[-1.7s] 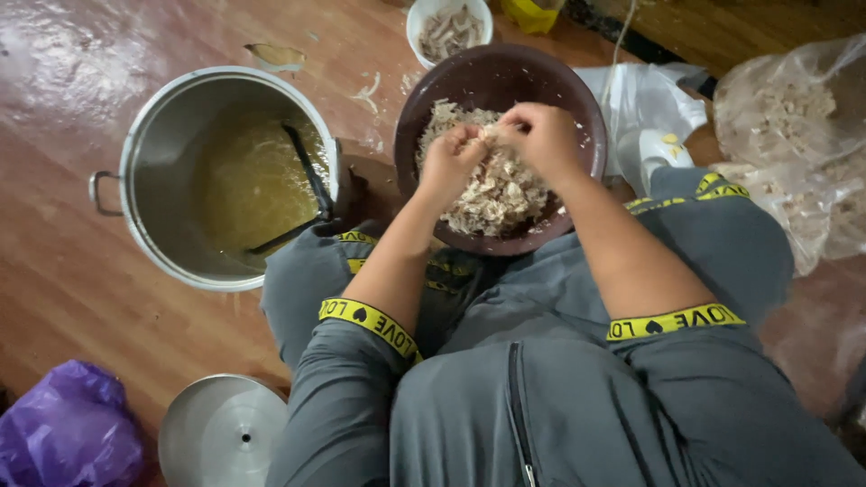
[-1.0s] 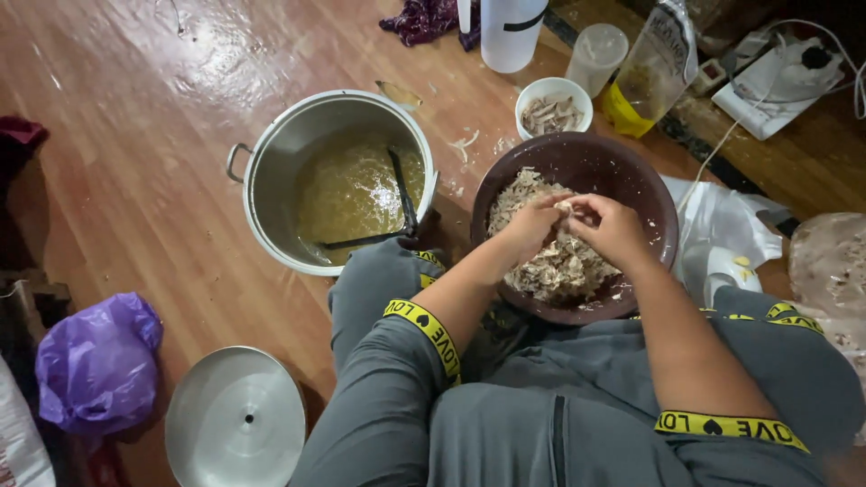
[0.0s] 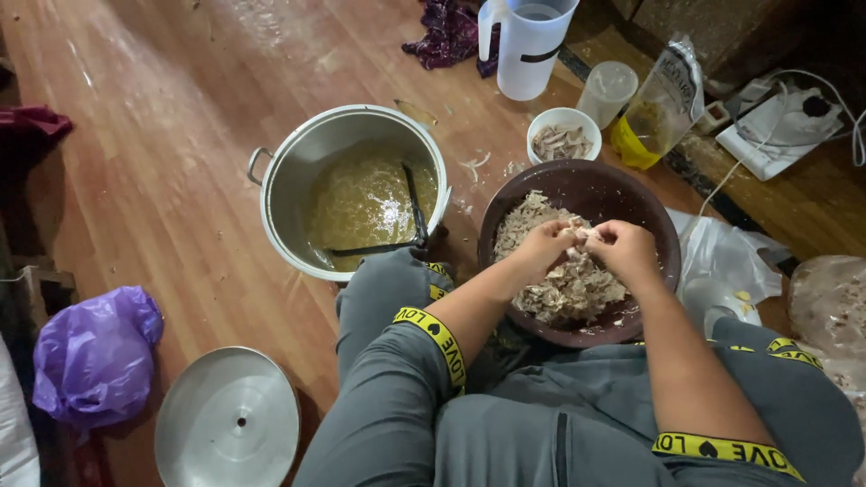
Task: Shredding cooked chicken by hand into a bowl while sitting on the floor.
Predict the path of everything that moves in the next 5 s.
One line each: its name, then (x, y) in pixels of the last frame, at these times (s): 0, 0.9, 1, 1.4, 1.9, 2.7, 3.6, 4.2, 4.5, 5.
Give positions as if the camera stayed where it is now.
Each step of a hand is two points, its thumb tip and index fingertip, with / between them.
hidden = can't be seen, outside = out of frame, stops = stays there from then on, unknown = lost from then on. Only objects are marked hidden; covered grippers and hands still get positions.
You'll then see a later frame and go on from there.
piece of cooked chicken: (582, 235) (585, 231) (592, 228) (596, 231) (598, 233) (592, 232) (599, 229) (596, 228) (607, 227) (605, 232)
right hand: (585, 246)/(594, 235) (589, 243)/(595, 232) (598, 234)/(602, 226) (608, 241)/(606, 229) (610, 243)/(611, 239) (596, 239)/(601, 234) (615, 239)/(611, 227) (603, 239)/(605, 227) (602, 240)/(609, 228) (617, 242)/(609, 232)

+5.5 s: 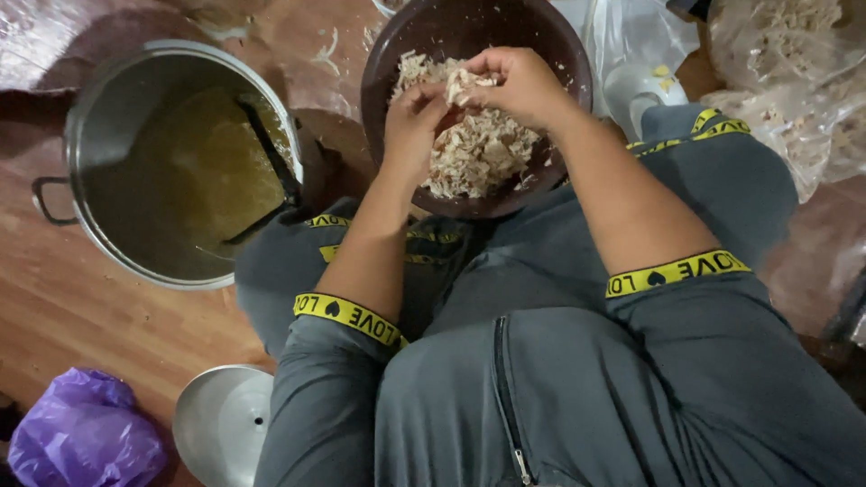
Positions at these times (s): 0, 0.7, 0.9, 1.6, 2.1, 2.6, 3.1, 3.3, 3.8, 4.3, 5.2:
piece of cooked chicken: hidden hidden hidden hidden hidden (487, 68) (442, 80) (448, 88) (441, 75) (441, 79) (441, 94)
left hand: (443, 100)/(449, 92) (440, 97)/(447, 89) (450, 100)/(453, 89) (437, 98)/(436, 74) (435, 92)/(441, 77) (460, 85)/(447, 72) (428, 83)/(421, 76) (432, 91)/(425, 81) (429, 81)/(423, 72) (415, 80)/(427, 57) (450, 104)/(440, 78)
right hand: (474, 102)/(465, 73) (462, 91)/(462, 77) (477, 92)/(472, 83) (538, 120)/(535, 103) (523, 136)/(529, 138) (489, 95)/(490, 59) (459, 104)/(458, 64) (464, 111)/(458, 71) (454, 93)/(457, 69) (460, 90)/(455, 56) (449, 90)/(447, 75)

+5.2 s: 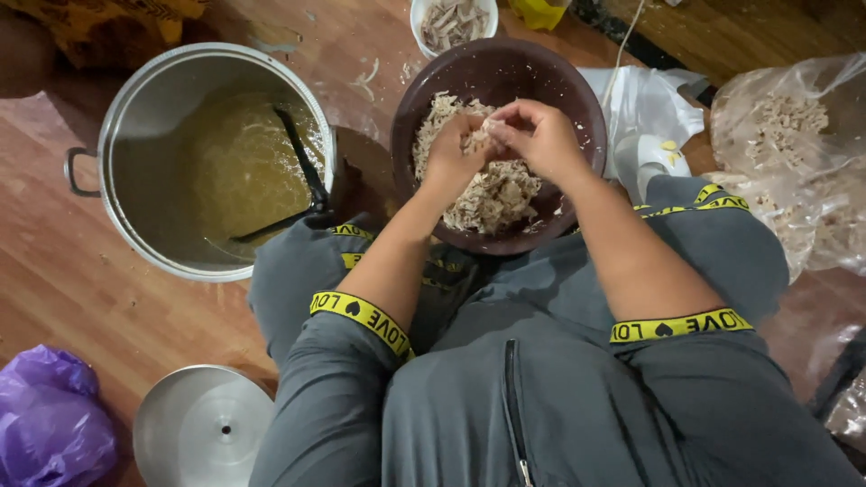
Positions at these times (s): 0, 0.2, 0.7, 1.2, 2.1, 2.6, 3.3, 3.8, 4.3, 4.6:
piece of cooked chicken: (483, 134) (485, 135) (487, 134) (484, 129) (488, 132) (472, 143) (492, 127) (497, 121) (486, 126) (487, 129)
left hand: (489, 143)/(483, 120) (488, 142)/(484, 130) (491, 135)/(494, 137) (476, 114)/(489, 123) (477, 123)/(481, 117) (466, 127)/(464, 127) (486, 140)/(485, 132) (476, 139)/(476, 127) (485, 141)/(473, 122) (479, 146)/(472, 127)
right hand: (491, 132)/(492, 118) (498, 132)/(497, 123) (506, 56)/(513, 55) (501, 117)/(503, 109) (504, 127)/(502, 119) (549, 6)/(541, 19) (513, 138)/(513, 124) (531, 108)/(528, 107) (507, 137)/(503, 121) (513, 136)/(510, 127)

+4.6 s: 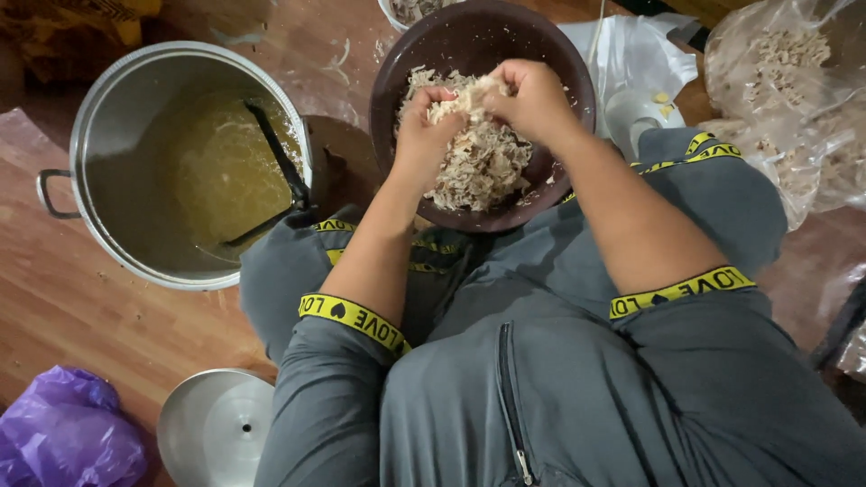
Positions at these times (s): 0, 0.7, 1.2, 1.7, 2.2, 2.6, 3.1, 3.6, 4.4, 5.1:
piece of cooked chicken: (465, 100) (467, 98) (468, 101) (461, 98) (454, 96) (452, 100) (450, 98) (444, 101) (432, 96) (459, 92)
left hand: (458, 121)/(449, 100) (460, 124)/(456, 88) (459, 110)/(455, 98) (451, 108)/(456, 93) (449, 119)/(437, 78) (452, 114)/(444, 91) (457, 115)/(448, 92) (458, 112)/(441, 95) (451, 107)/(441, 84) (441, 107)/(442, 90)
right hand: (493, 105)/(489, 95) (491, 107)/(496, 94) (475, 113)/(479, 103) (477, 104)/(474, 91) (475, 117)/(477, 99) (481, 107)/(478, 99) (483, 88)/(491, 91) (470, 115)/(479, 106) (503, 78)/(501, 70) (492, 80)/(488, 73)

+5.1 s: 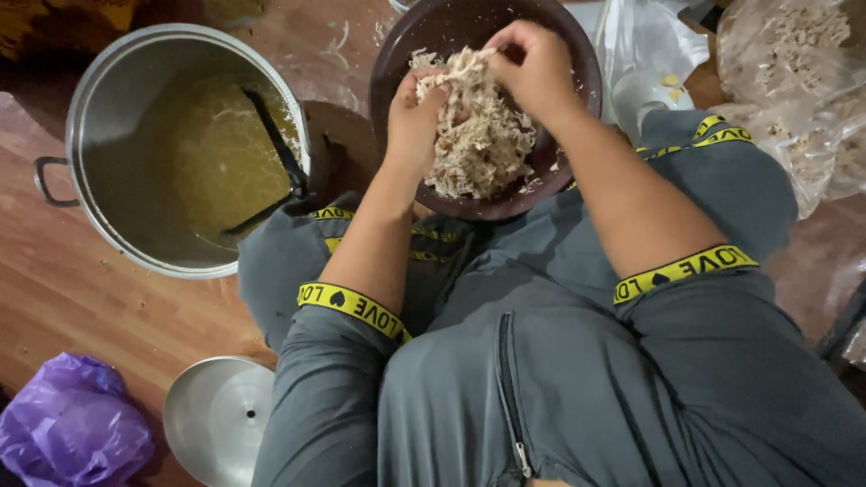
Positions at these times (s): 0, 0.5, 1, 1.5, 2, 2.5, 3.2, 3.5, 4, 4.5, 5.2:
piece of cooked chicken: (461, 74) (461, 76) (450, 80) (458, 81) (447, 78) (447, 80) (421, 71) (414, 90) (462, 69) (475, 76) hidden
left hand: (443, 90)/(443, 72) (446, 102)/(440, 61) (453, 96)/(445, 69) (458, 97)/(453, 72) (457, 92)/(450, 71) (453, 84)/(447, 68) (427, 74)/(433, 68) (435, 100)/(432, 78) (460, 86)/(461, 74) (466, 92)/(467, 77) (461, 87)/(454, 56)
right hand: (496, 61)/(491, 55) (500, 59)/(497, 53) (477, 87)/(472, 67) (475, 94)/(473, 72) (470, 94)/(470, 80) (472, 86)/(471, 77) (480, 75)/(480, 66) outside (487, 69)/(486, 61) (495, 92)/(490, 74) (521, 144)/(519, 120)

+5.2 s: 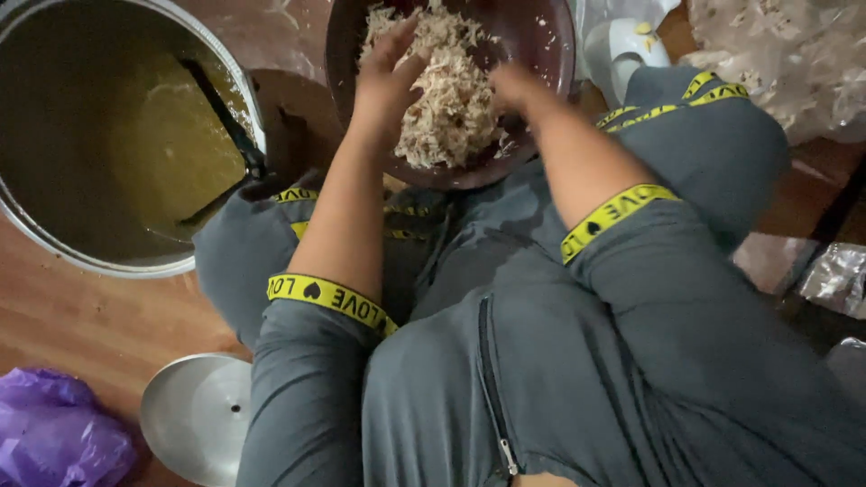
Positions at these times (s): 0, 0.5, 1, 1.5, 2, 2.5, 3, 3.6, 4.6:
piece of cooked chicken: hidden hidden hidden hidden hidden (452, 41) (424, 49) (434, 46) (437, 53)
left hand: (422, 57)/(412, 21) (416, 48)/(414, 33) (417, 50)/(416, 38) (425, 55)/(427, 46) (432, 60)/(425, 50) (418, 45)/(420, 49) (419, 65)/(422, 54) (423, 71)/(428, 73) (425, 70)/(428, 72)
right hand: (493, 114)/(490, 87) (481, 62)/(486, 51) (479, 144)/(489, 107) (496, 139)/(502, 124) (490, 131)/(490, 133) (460, 57)/(474, 58) (443, 59)/(450, 42) (454, 52)/(450, 45) (443, 72)/(445, 51)

